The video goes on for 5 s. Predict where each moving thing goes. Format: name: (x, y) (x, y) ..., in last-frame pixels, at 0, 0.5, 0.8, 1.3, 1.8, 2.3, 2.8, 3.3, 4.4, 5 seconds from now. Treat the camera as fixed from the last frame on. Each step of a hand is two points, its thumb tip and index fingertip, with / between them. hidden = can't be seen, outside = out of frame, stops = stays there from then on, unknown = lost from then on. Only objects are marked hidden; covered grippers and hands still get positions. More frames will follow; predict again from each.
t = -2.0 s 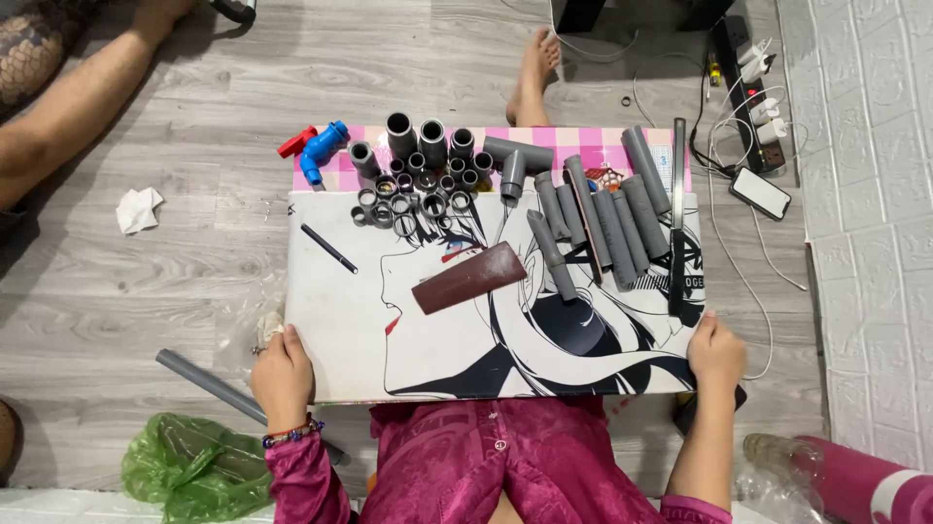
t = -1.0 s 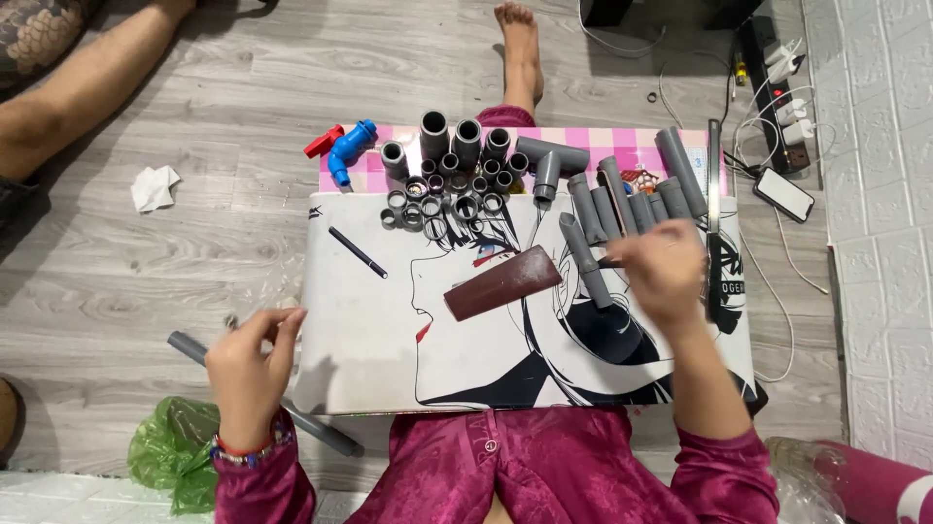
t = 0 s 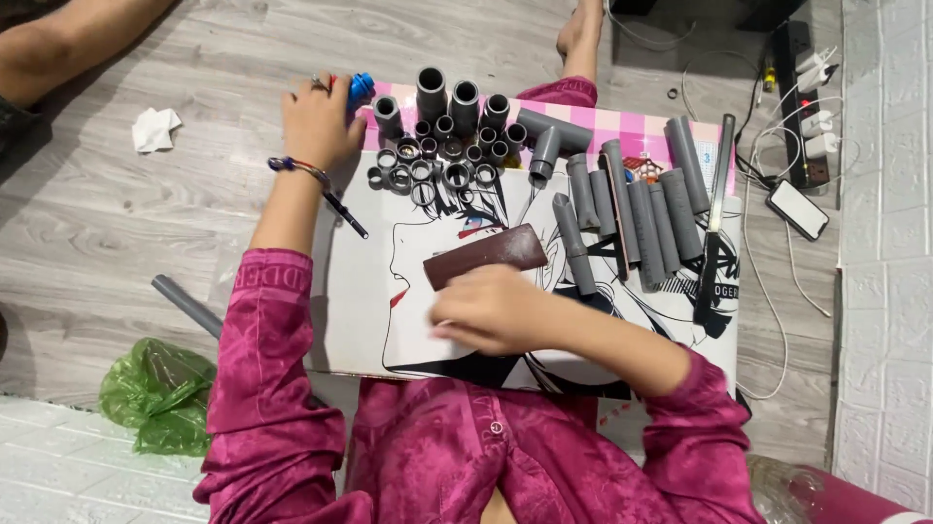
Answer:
gray PVC pipe with angled tip: (573, 245) (572, 229) (578, 224) (563, 237) (560, 255) (553, 257) (558, 257) (578, 257) (566, 223) (573, 212)
reddish-brown sandpaper piece: (485, 258) (490, 248) (491, 252) (473, 241) stops
left hand: (362, 117)/(345, 79) (498, 239)/(477, 215) (517, 278)/(507, 250) (514, 249)/(495, 241) (507, 267)/(485, 252) (505, 267)/(484, 254) (496, 264)/(492, 245) (515, 257)/(501, 253) (504, 239)/(504, 266) (500, 236)/(506, 264)
right hand: (437, 329)/(444, 323) (580, 257)/(599, 240) (575, 257)/(589, 222) (565, 257)/(565, 226) (562, 262)/(560, 242) (562, 272)/(567, 249) (570, 266)/(573, 253) (607, 250)/(599, 245) (582, 460)/(599, 459) (504, 331)/(492, 283)

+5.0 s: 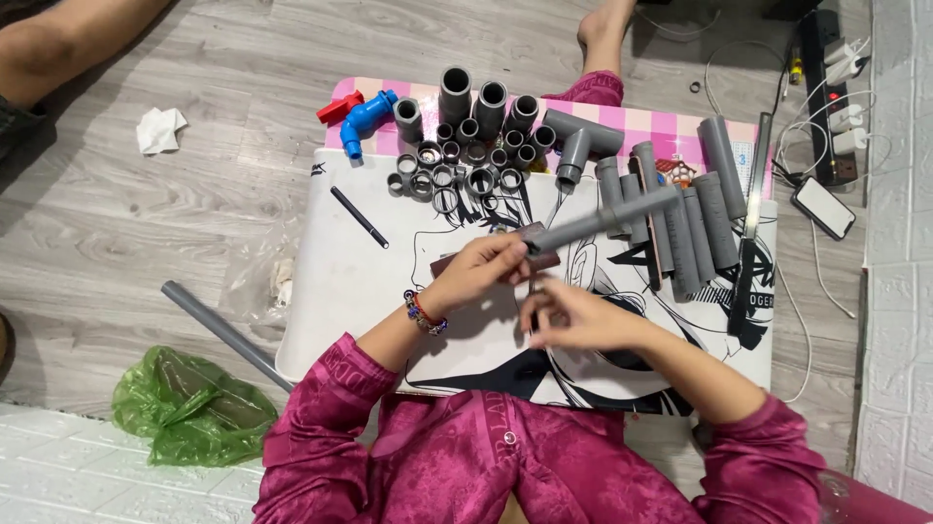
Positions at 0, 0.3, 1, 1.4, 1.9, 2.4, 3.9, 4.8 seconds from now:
gray PVC pipe with angled tip: (602, 220) (612, 269) (628, 259) (584, 290) (581, 275) (602, 262) (579, 277) (569, 286)
left hand: (523, 245)/(529, 274) (536, 269)/(528, 287) (527, 244)/(516, 251) (530, 272)/(512, 251) (530, 274)/(514, 253) (527, 275)/(514, 251) (526, 274)/(521, 242) (523, 275)/(516, 243)
right hand: (529, 344)/(514, 293) (576, 304)/(554, 258) (586, 247)/(585, 234) (539, 281)/(546, 267) (544, 262)/(551, 251) (562, 258)/(563, 246) (538, 265)/(545, 249) (527, 277)/(529, 261)

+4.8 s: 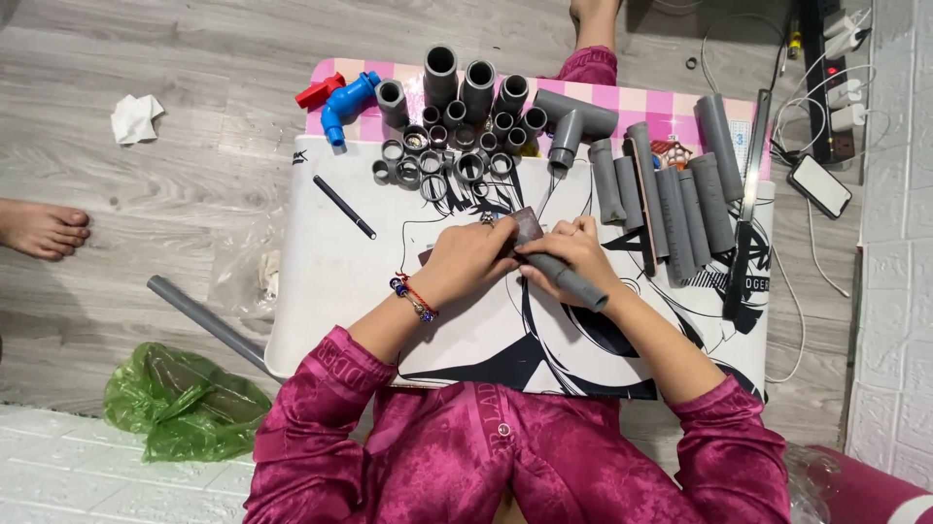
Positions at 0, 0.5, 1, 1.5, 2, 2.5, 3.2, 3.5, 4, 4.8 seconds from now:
gray PVC pipe with angled tip: (563, 275) (571, 263) (574, 263) (576, 258) (578, 255) (572, 267) (580, 259) (590, 255) (601, 247) (576, 262)
right hand: (519, 266)/(521, 249) (528, 255)/(535, 237) (532, 251)/(534, 236) (533, 248)/(536, 231) (533, 250)/(536, 234) (522, 263)/(535, 247) (530, 248)/(542, 238) (538, 248)/(551, 241) (547, 233)/(558, 233) (529, 257)/(540, 244)

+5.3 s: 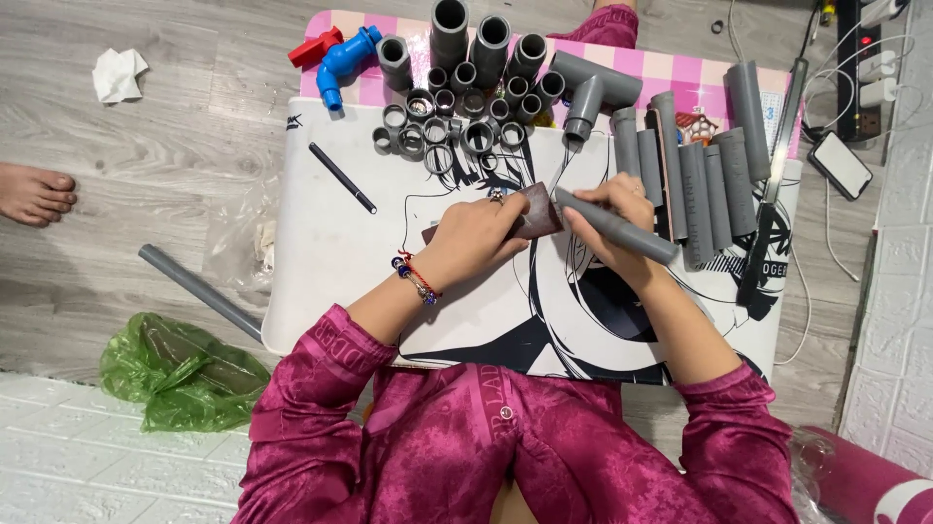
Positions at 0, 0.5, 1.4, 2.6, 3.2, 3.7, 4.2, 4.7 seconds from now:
gray PVC pipe with angled tip: (615, 227) (615, 233) (583, 222) (580, 243) (603, 240) (593, 252) (578, 266) (582, 266)
left hand: (525, 243)/(521, 206) (523, 243)/(517, 207) (524, 242)/(518, 205) (521, 244)/(510, 210) (531, 225)/(508, 203) (526, 222)/(527, 200) (503, 217)/(549, 202) (501, 222)/(530, 195)
right hand: (561, 210)/(575, 198) (561, 217)/(571, 210) (540, 210)/(557, 195) (532, 225)/(550, 215) (564, 205)/(583, 205) (566, 224)/(568, 219) (552, 243)/(549, 239) (556, 239)/(551, 238)

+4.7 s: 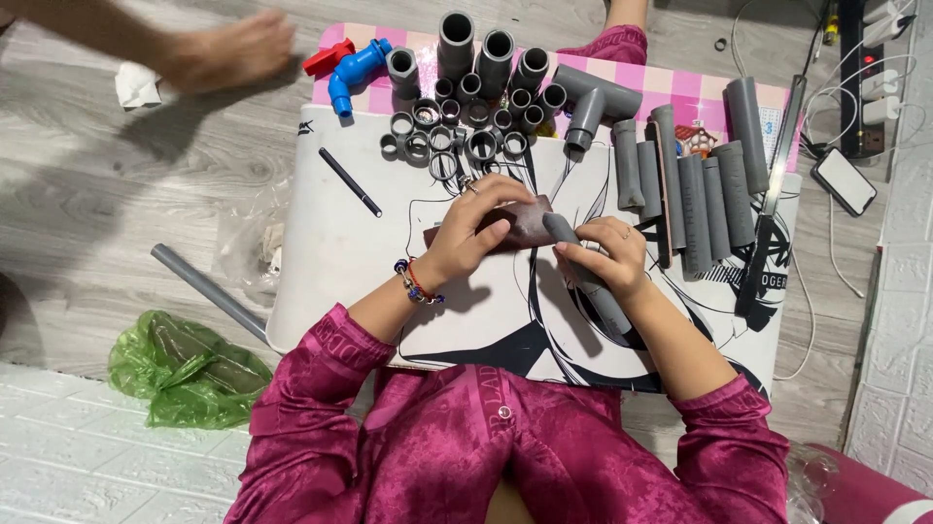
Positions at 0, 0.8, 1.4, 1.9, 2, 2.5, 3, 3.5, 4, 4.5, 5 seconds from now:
gray PVC pipe with angled tip: (586, 272) (587, 269) (586, 274) (580, 278) (581, 278) (572, 286) (587, 279) (565, 306) (571, 304) (568, 299) (570, 294)
left hand: (506, 228)/(536, 202) (497, 261)/(553, 199) (489, 249)/(556, 197) (489, 249)/(554, 200) (490, 248)/(553, 204) (487, 237)/(537, 191) (526, 219)/(522, 183) (551, 260)/(537, 271) (545, 250)/(528, 272) (508, 207)/(513, 178) (527, 218)/(530, 171)
right hand: (560, 245)/(555, 244) (562, 242)/(558, 237) (561, 247)/(558, 242) (551, 249)/(548, 246) (551, 250)/(547, 248) (545, 263)/(542, 261) (555, 255)/(552, 246) (545, 293)/(533, 291) (550, 295)/(533, 285) (552, 288)/(531, 277) (554, 282)/(533, 271)

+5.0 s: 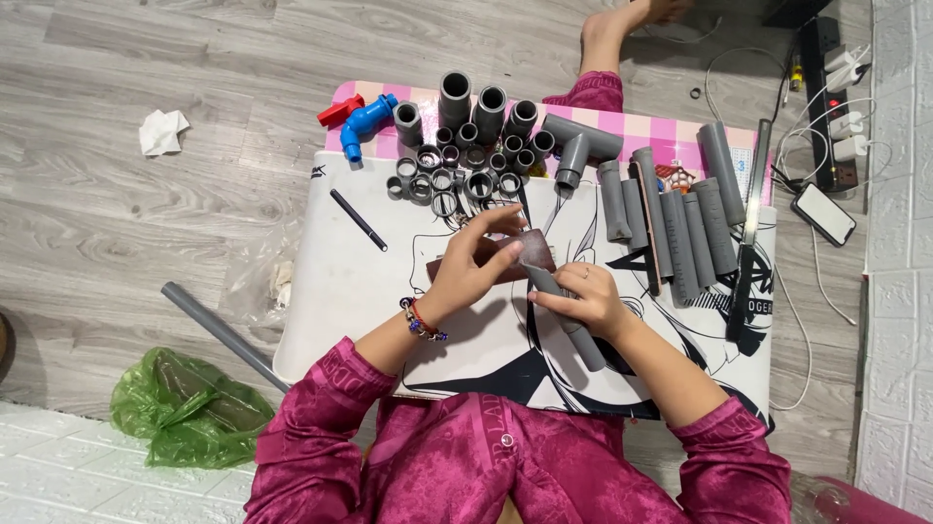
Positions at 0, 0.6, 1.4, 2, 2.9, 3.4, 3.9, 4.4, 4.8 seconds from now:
left hand: (521, 247)/(522, 205) (546, 292)/(542, 271) (532, 277)/(537, 283) (525, 258)/(548, 265) (521, 252)/(550, 262) stops

